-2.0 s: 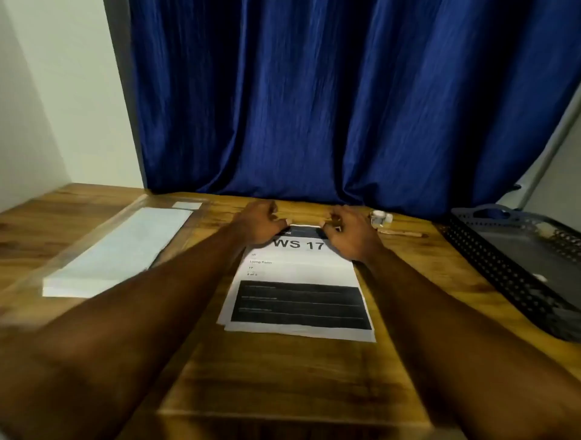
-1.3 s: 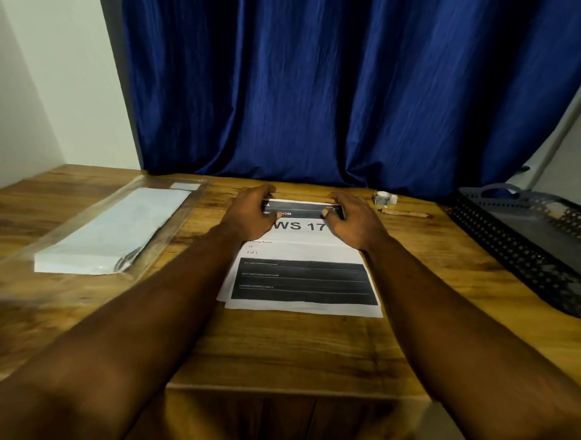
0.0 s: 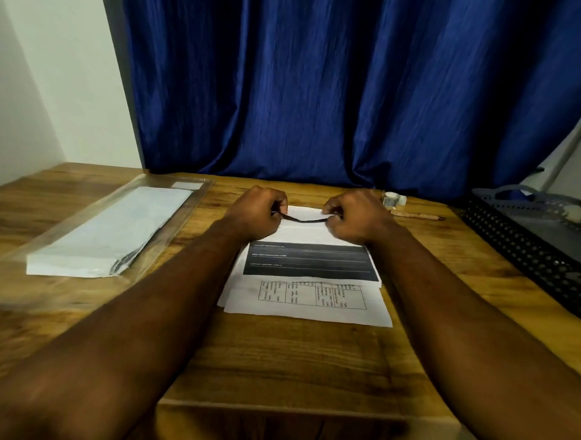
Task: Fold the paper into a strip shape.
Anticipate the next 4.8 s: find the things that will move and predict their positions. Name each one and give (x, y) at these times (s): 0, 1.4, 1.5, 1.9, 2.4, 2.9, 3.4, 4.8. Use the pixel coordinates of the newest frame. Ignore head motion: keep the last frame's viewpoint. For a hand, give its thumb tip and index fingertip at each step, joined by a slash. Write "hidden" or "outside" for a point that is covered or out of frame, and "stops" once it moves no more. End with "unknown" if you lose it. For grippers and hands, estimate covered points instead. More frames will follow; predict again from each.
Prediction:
white paper sheet with black bands printed WS 17: (309, 247) (310, 244) (309, 245) (309, 241) (304, 234) (296, 235) (306, 224) (300, 227)
left hand: (276, 217)/(285, 217) (297, 221)/(287, 194) (296, 220)/(284, 200) (299, 225)/(286, 205) (284, 223)/(286, 222) (288, 221)/(289, 216) (289, 221)/(290, 182) (299, 220)/(298, 208)
right hand: (333, 218)/(325, 215) (319, 222)/(330, 204) (318, 223)/(329, 202) (315, 228)/(325, 185) (333, 224)/(325, 223) (306, 221)/(314, 207) (321, 218)/(335, 199) (303, 219)/(304, 209)

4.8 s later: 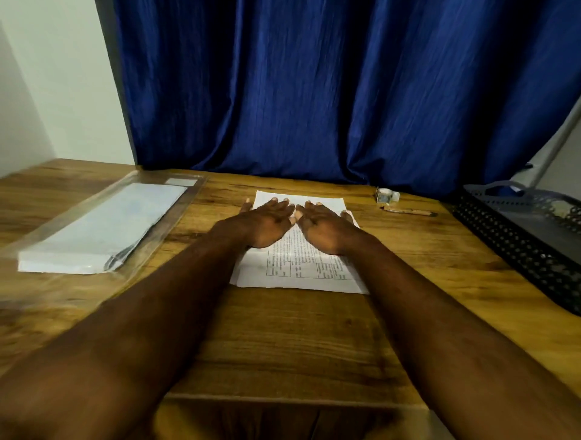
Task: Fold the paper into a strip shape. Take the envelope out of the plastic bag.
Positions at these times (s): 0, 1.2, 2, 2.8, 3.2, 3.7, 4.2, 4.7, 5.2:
white paper sheet with black bands printed WS 17: (296, 220) (270, 219) stops
long white envelope: (111, 224) (111, 224) (111, 224) (111, 224) (111, 224) (111, 224) (111, 221) (77, 192) (232, 166)
clear plastic bag of envelopes: (103, 231) (103, 231) (158, 223) (145, 224) (141, 224) (133, 229) (126, 229) (131, 245) (125, 240)
left hand: (294, 216)/(293, 204) (240, 199)/(226, 194) (179, 237)/(170, 223) (167, 220)/(168, 219) (164, 222)/(166, 221) (156, 236)/(164, 229) (161, 226)/(162, 222) (130, 217)/(135, 216) (169, 211)/(166, 205)
right hand: (298, 215)/(299, 204) (284, 211)/(284, 209) (192, 226)/(191, 216) (157, 251)/(163, 235) (169, 243)/(173, 238) (166, 253)/(171, 245) (165, 230)/(162, 231) (175, 159)/(177, 171) (327, 122)/(315, 124)

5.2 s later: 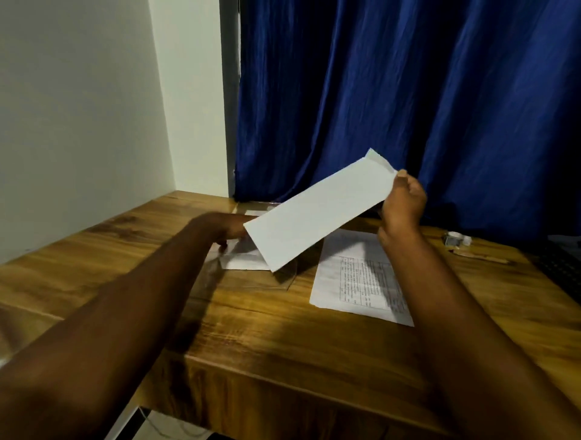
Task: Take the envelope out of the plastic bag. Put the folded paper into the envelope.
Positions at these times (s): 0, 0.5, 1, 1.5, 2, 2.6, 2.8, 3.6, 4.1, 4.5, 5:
white paper sheet with black bands printed WS 17: (359, 249) (359, 249) (359, 249) (385, 239) (408, 230) (401, 231) (402, 233) (416, 231) (420, 230) (419, 238) (415, 243)
long white envelope: (322, 209) (350, 228) (364, 235) (354, 235) (334, 234) (322, 237) (320, 238) (320, 241) (318, 243) (321, 244) (328, 243)
clear plastic bag of envelopes: (254, 259) (272, 229) stops
left hand: (262, 238)/(258, 232) (295, 216)/(283, 222) (375, 244)/(360, 226) (390, 251)/(368, 208) (357, 210)/(340, 213) (359, 221)/(337, 219) (358, 221)/(339, 221) (354, 232)/(347, 235) (352, 242)/(349, 231) (351, 229)/(349, 230) (358, 223)/(358, 235)
right hand: (401, 173)/(389, 174) (418, 216)/(405, 217) (382, 221)/(398, 231) (391, 233)/(387, 232) (385, 239)/(383, 228) (372, 258)/(382, 240) (386, 240)/(395, 239) (411, 240)/(411, 238) (415, 237)/(411, 224) (405, 245)/(400, 236) (386, 239)/(389, 238)

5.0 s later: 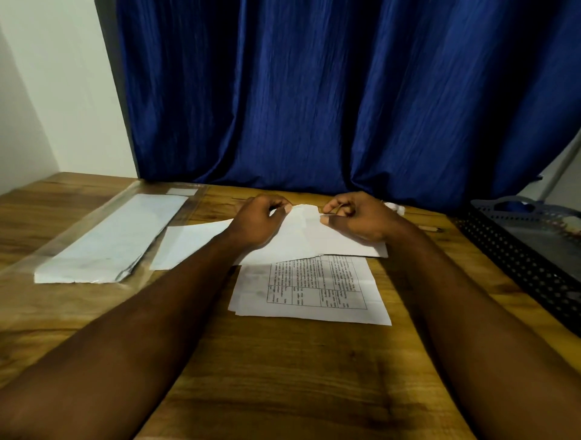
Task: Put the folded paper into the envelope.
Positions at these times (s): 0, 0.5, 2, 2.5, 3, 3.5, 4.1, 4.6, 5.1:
white paper sheet with black bands printed WS 17: (340, 239) (338, 238) (335, 223) (331, 228) (329, 231) hidden hidden hidden hidden
long white envelope: (236, 240) (236, 240) (245, 236) (245, 237) (243, 234) (257, 229) (280, 214) (267, 220) (262, 217)
left hand: (290, 203)/(290, 216) (291, 205)/(290, 216) (289, 194)/(292, 198) (291, 196)/(293, 201) (288, 193)/(290, 197) (302, 184)/(303, 194) (300, 176)/(293, 183) (295, 181)/(299, 190) (294, 177)/(296, 186)
right hand: (321, 219)/(324, 216) (323, 219)/(322, 204) (320, 200)/(326, 204) (317, 204)/(320, 217) (316, 211)/(314, 221) (323, 211)/(326, 221) (349, 198)/(342, 199) (329, 208)/(323, 212) (324, 217)/(319, 219)

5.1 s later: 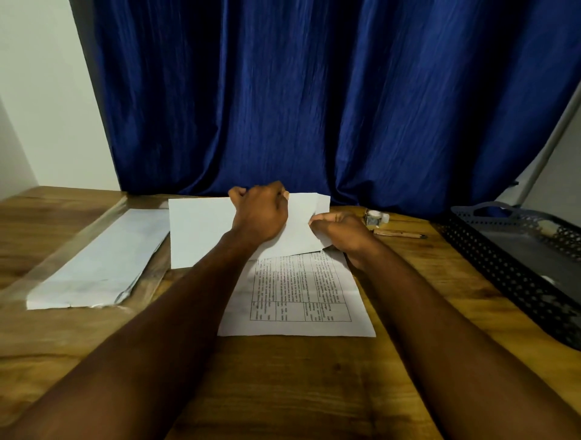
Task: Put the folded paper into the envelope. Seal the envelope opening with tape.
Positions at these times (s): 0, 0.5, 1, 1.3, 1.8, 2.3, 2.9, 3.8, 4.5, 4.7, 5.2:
long white envelope: (247, 229) (250, 243) (251, 252) (250, 252) (247, 252) (248, 252) (247, 252) (251, 221) (285, 250) (282, 251) (278, 253)
left hand: (279, 188)/(281, 197) (313, 232)/(283, 216) (300, 238)/(304, 234) (300, 240)/(302, 238) (302, 241)/(305, 229) (301, 240)/(303, 234) (314, 263)/(311, 245) (305, 212)/(299, 209) (294, 232)/(294, 227) (310, 237)/(308, 230) (326, 243)/(321, 232)
right hand: (309, 227)/(304, 230) (317, 229)/(330, 215) (318, 236)/(330, 221) (310, 231)/(316, 220) (307, 241)/(303, 233) (318, 257)/(314, 252) (321, 248)/(313, 247) (320, 217)/(319, 214) (340, 238)/(327, 232) (337, 239)/(328, 235) (355, 219)/(353, 212)

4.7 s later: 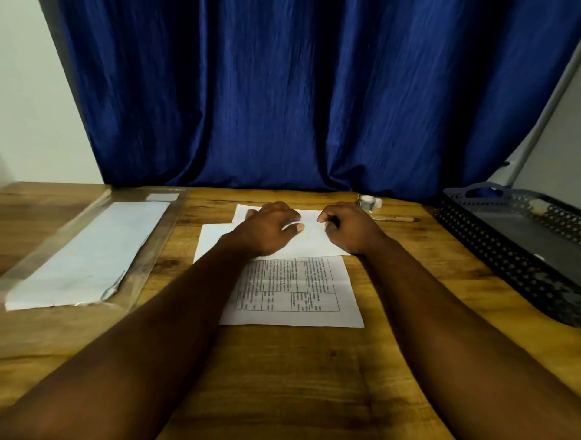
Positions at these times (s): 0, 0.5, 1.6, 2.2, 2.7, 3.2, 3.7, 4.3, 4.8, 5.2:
long white envelope: (274, 239) (270, 241) (271, 240) (271, 240) (271, 240) (271, 240) (271, 240) (269, 240) (267, 242) (262, 239)
small roll of clear tape: (367, 202) (355, 202) (313, 209) (309, 207) (310, 209) (312, 212) (314, 203) (335, 198) (319, 201) (318, 203)
left hand: (302, 224)/(300, 217) (319, 229)/(314, 218) (294, 210)/(307, 184) (298, 206)/(305, 198) (299, 209)/(307, 205) (302, 211)/(310, 208) (308, 215)/(310, 177) (315, 225)/(310, 212) (311, 224)/(308, 206) (296, 202)/(297, 204)
right hand: (330, 225)/(320, 221) (348, 204)/(345, 197) (327, 210)/(318, 206) (316, 217)/(311, 203) (321, 215)/(312, 215) (320, 218)/(312, 215) (320, 208)/(322, 208) (336, 196)/(340, 194) (324, 203)/(318, 203) (317, 202)/(315, 204)

